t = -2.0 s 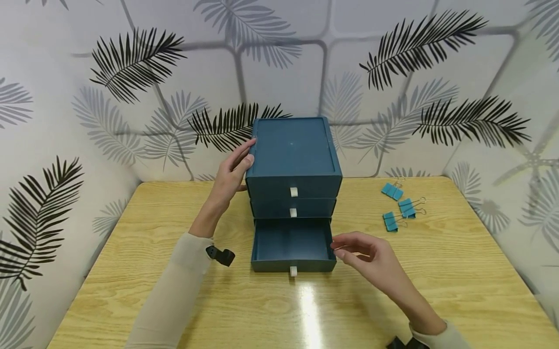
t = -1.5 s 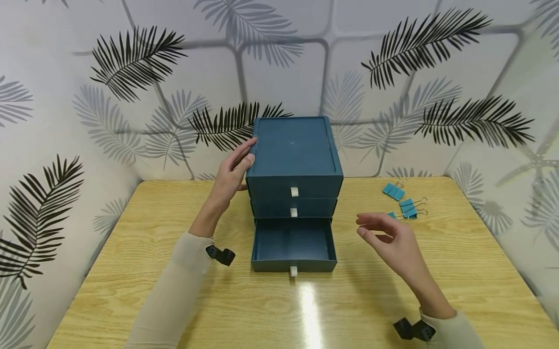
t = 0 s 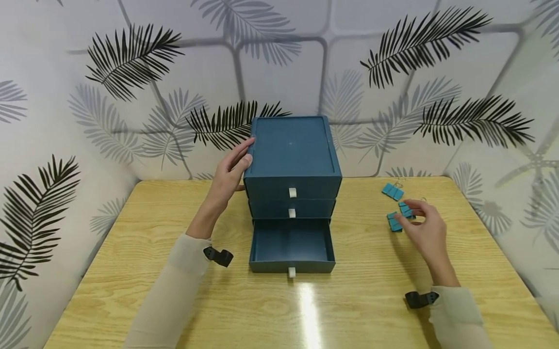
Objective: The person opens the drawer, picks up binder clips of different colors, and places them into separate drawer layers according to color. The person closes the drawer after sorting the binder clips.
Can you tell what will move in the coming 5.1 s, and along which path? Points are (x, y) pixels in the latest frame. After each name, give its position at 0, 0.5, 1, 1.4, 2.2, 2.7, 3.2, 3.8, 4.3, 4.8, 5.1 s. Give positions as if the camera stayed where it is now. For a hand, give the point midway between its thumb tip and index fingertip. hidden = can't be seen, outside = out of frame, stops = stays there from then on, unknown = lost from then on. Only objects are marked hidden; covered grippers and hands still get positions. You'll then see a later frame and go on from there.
teal binder clip: (394, 222) (395, 219) (395, 221) (393, 223) (388, 223) (387, 227) (383, 230) (381, 232) (382, 228) (385, 216) (383, 217)
right hand: (391, 206) (386, 214) (384, 216) (382, 218) (378, 218) (379, 216) (377, 218) (374, 223) (376, 221) (382, 209) (379, 209)

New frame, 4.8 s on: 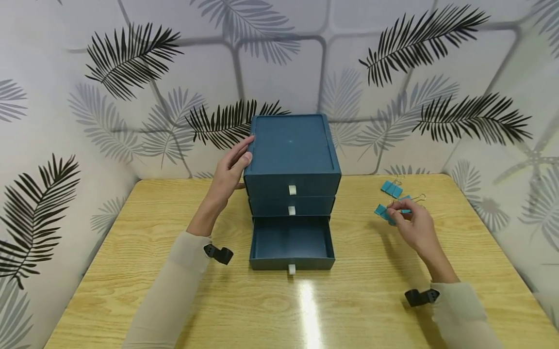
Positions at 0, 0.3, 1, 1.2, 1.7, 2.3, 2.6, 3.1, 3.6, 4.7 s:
teal binder clip: (384, 213) (382, 214) (377, 214) (374, 214) (361, 221) (343, 230) (336, 232) (314, 237) (290, 241) (268, 251)
right hand: (381, 207) (378, 207) (374, 209) (372, 212) (361, 217) (345, 224) (338, 227) (318, 233) (296, 235) (274, 242)

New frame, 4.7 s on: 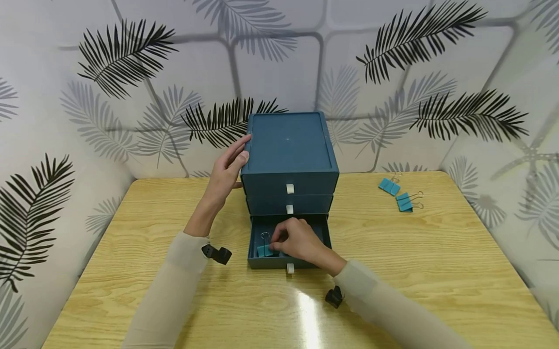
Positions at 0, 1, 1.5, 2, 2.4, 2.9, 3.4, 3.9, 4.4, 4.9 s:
right hand: (272, 241) (280, 235) (293, 231) (312, 225) (331, 212) (358, 200) (373, 196) (384, 195) (401, 192) (405, 193)

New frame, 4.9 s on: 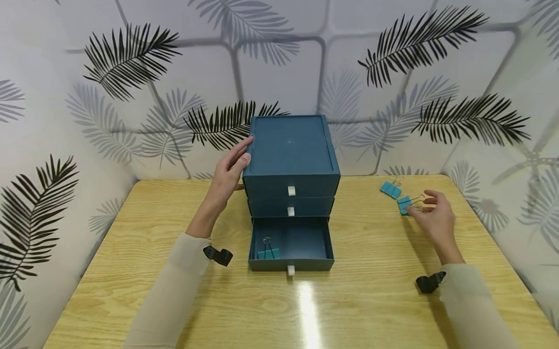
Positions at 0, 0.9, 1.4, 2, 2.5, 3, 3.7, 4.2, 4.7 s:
teal binder clip: (405, 205) (405, 205) (412, 208) (417, 204) (408, 205) (402, 209) (392, 214) (382, 220) (369, 227)
right hand: (406, 197) (395, 205) (403, 205) (409, 202) (401, 202) (397, 204) (389, 210) (381, 216) (370, 223)

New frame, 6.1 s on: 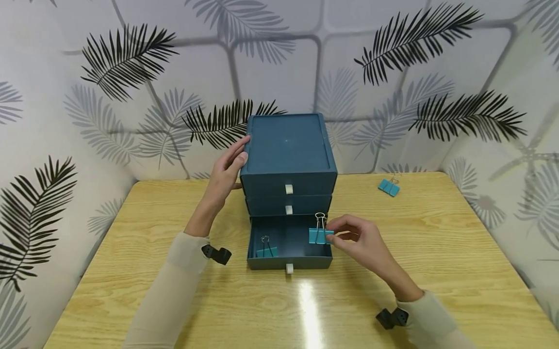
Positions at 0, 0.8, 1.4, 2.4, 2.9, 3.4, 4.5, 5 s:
teal binder clip: (321, 236) (297, 242) (289, 246) (291, 251) stops
right hand: (325, 230) (304, 236) (297, 239) (299, 235) (316, 228) (337, 222) (375, 210) (382, 199)

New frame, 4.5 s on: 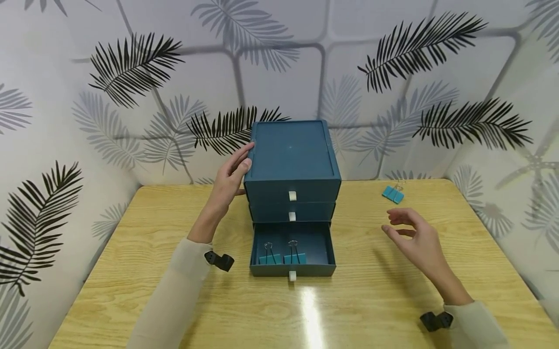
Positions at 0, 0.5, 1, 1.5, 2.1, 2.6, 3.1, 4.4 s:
teal binder clip: (393, 195) (393, 195) (393, 195) (393, 195) (393, 194) (394, 195) (400, 200) (394, 214)
right hand: (379, 216) (386, 205) (393, 197) (393, 193) (386, 193) (386, 195) (393, 197) (388, 211)

